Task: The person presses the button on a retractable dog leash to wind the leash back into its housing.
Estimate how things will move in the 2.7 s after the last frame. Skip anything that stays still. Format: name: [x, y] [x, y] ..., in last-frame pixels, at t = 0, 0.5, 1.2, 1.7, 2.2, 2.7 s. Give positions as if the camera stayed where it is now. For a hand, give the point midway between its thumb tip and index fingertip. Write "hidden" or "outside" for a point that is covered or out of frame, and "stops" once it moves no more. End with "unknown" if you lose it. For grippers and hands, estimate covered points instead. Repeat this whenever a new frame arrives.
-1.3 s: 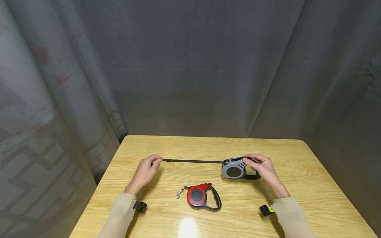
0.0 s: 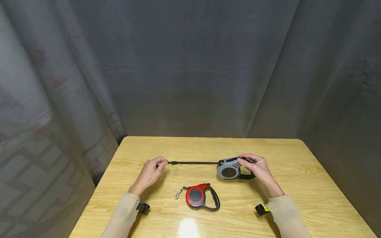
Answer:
left hand: [168, 165] [172, 166] [177, 166] [179, 167] [181, 167] [184, 167]

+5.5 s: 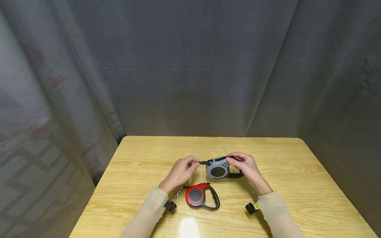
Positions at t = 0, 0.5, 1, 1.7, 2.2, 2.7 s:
gray retractable dog leash: [222, 168] [221, 167] [216, 168] [204, 163] [201, 165] [200, 168]
left hand: [202, 165] [205, 165] [206, 165] [194, 160] [191, 163] [188, 167]
right hand: [230, 159] [229, 158] [226, 158] [221, 162] [218, 164] [216, 168]

